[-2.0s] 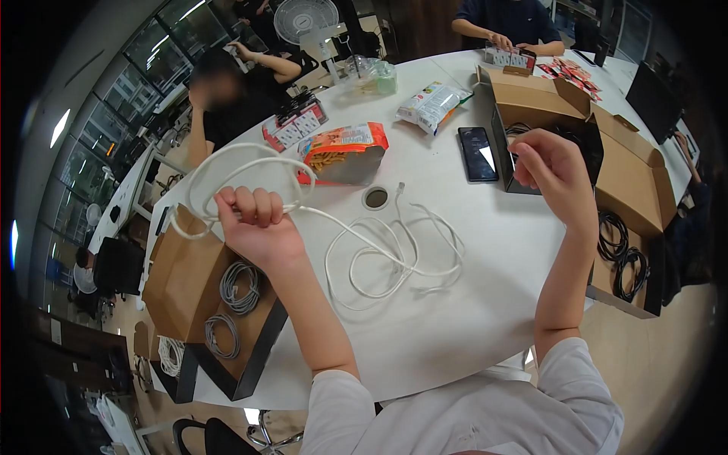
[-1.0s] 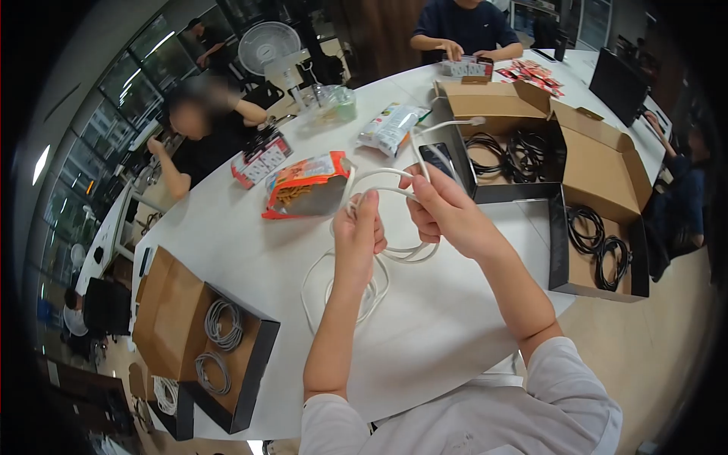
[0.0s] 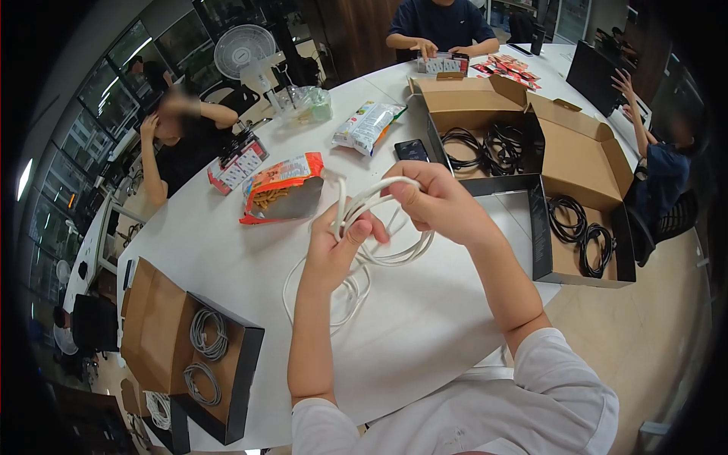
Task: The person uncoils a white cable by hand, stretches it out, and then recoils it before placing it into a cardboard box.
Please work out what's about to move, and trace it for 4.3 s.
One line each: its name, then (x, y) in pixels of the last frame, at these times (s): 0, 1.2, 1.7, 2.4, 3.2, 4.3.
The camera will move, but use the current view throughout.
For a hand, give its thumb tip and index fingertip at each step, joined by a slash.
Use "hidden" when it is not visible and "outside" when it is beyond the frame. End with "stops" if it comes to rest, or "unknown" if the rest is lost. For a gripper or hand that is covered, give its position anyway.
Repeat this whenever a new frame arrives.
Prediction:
white network cable: (384, 220) (309, 196) (292, 203) (288, 201) (294, 207) (264, 211)
left hand: (371, 224)/(373, 217) (248, 197)/(264, 223) (232, 200)/(244, 221) (234, 207)/(242, 225) (229, 206)/(238, 225) (208, 215)/(224, 231)
right hand: (387, 185)/(384, 196) (372, 185)/(365, 171) (455, 122)/(445, 124) (458, 116)/(448, 106) (521, 117)/(536, 100) (453, 129)/(445, 134)

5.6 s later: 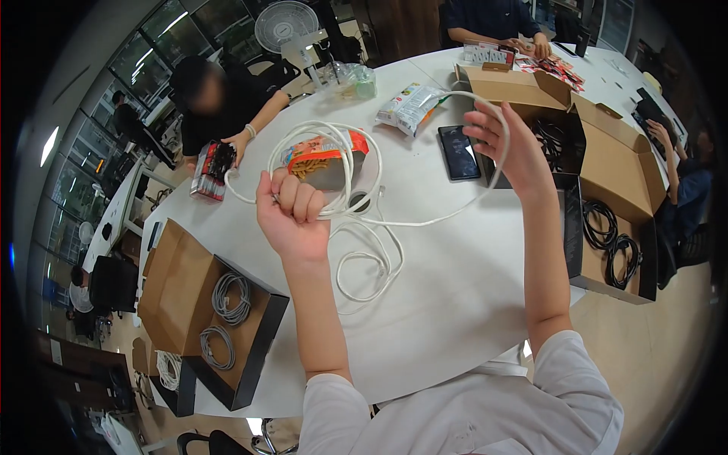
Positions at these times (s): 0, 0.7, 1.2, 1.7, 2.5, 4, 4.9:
white network cable: (328, 173) (404, 176) (401, 193) (403, 191) (336, 167) (407, 178) (414, 183)
left hand: (263, 172)/(275, 195) (352, 162)/(375, 200) (365, 181)/(373, 217) (373, 206)/(386, 230) (286, 179)/(297, 196) (372, 199)/(354, 183) (378, 187)/(357, 154)
right hand: (504, 104)/(477, 107) (452, 140)/(428, 150) (448, 136)/(465, 184) (442, 136)/(459, 178) (439, 166)/(414, 163) (436, 160)/(434, 170) (443, 160)/(438, 170)

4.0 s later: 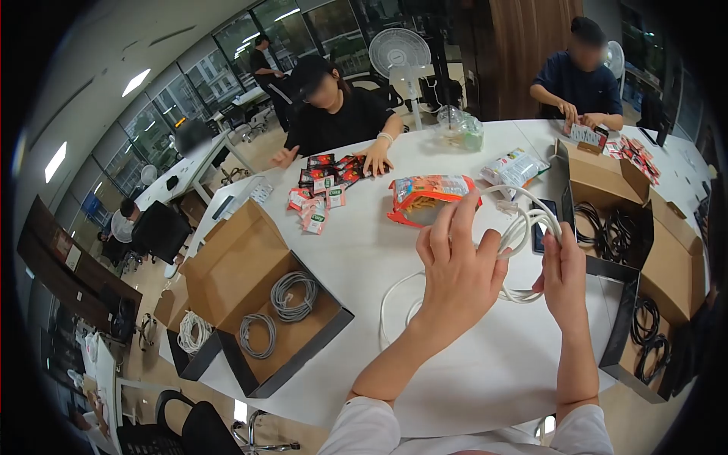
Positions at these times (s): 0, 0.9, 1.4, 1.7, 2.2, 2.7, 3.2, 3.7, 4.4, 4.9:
white network cable: (527, 245) (532, 251) (523, 256) (526, 247) (486, 214) (487, 212) (488, 213) (485, 211) (500, 211) (479, 205)
left hand: (498, 255)/(488, 237) (503, 246)/(495, 212) (494, 244)/(483, 243) (505, 230)/(510, 229) (444, 202)/(457, 209) (449, 206)/(454, 213) (450, 210)/(456, 220) (446, 210)/(454, 223) (450, 210)/(457, 224) (434, 208)/(441, 231)
right hand: (549, 235)/(544, 243) (559, 238)/(550, 245) (547, 245)/(545, 244) (553, 236)/(550, 239) (562, 228)/(582, 200) (558, 224)/(539, 209) (555, 239)/(565, 206) (565, 252)/(553, 221) (546, 255)/(537, 249) (508, 273)/(509, 280)

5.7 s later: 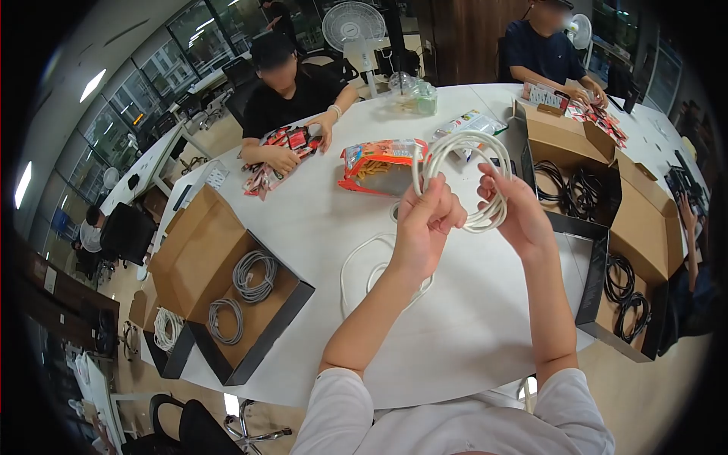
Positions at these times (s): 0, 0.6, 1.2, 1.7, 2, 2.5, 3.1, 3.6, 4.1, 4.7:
white network cable: (466, 182) (452, 175) (420, 184) (474, 204) (482, 201) (484, 198) (500, 202) (502, 204) (493, 203) (503, 210)
left hand: (431, 175)/(438, 198) (405, 176)/(425, 195) (362, 167)/(369, 186) (420, 183)/(424, 218) (433, 187)/(436, 216) (455, 209)/(466, 189) (478, 206)/(479, 233) (495, 222)/(491, 229) (474, 205)/(479, 209) (465, 202)/(478, 202)
right hand: (500, 176)/(481, 170) (510, 168)/(505, 159) (483, 246)/(506, 233) (517, 272)/(506, 173) (508, 228)/(497, 204) (501, 190)/(504, 187) (527, 184)/(515, 180) (547, 167)/(527, 172) (556, 176)/(540, 176) (532, 196)/(533, 188)

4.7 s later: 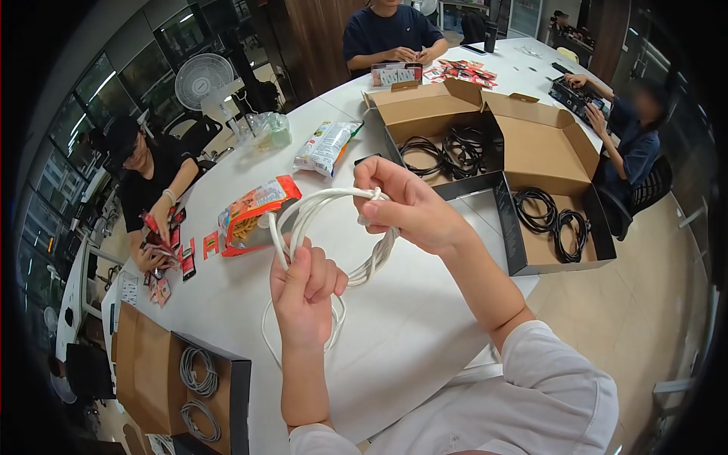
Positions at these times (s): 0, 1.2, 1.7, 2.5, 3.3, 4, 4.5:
white network cable: (339, 237) (319, 242) (310, 249) (355, 244) (339, 247) (364, 244) (383, 244)
left hand: (298, 248)/(312, 240) (255, 232)/(274, 214) (240, 234)/(252, 207) (307, 249)/(323, 243) (335, 250)/(313, 238) (352, 271)/(347, 225) (352, 286)/(364, 229)
right hand: (363, 208)/(366, 195) (338, 236)/(327, 200) (329, 255)/(317, 216) (355, 222)/(348, 197) (340, 233)/(341, 213) (356, 223)/(362, 207) (371, 217)/(370, 201)

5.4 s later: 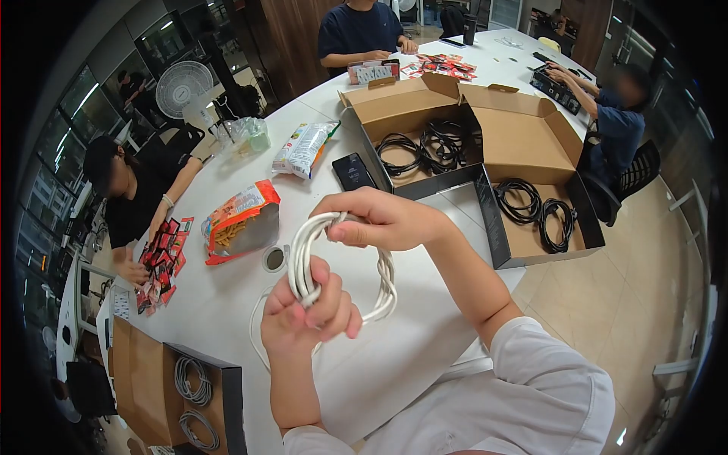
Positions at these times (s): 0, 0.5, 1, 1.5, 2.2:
left hand: (289, 309)/(327, 271) (333, 323)/(327, 262) (275, 317)/(333, 278) (307, 282)/(327, 249) (295, 287)/(285, 247)
right hand: (333, 237)/(317, 238) (328, 228)/(314, 220) (325, 243)/(307, 241) (331, 239)/(319, 222) (340, 239)/(328, 217)

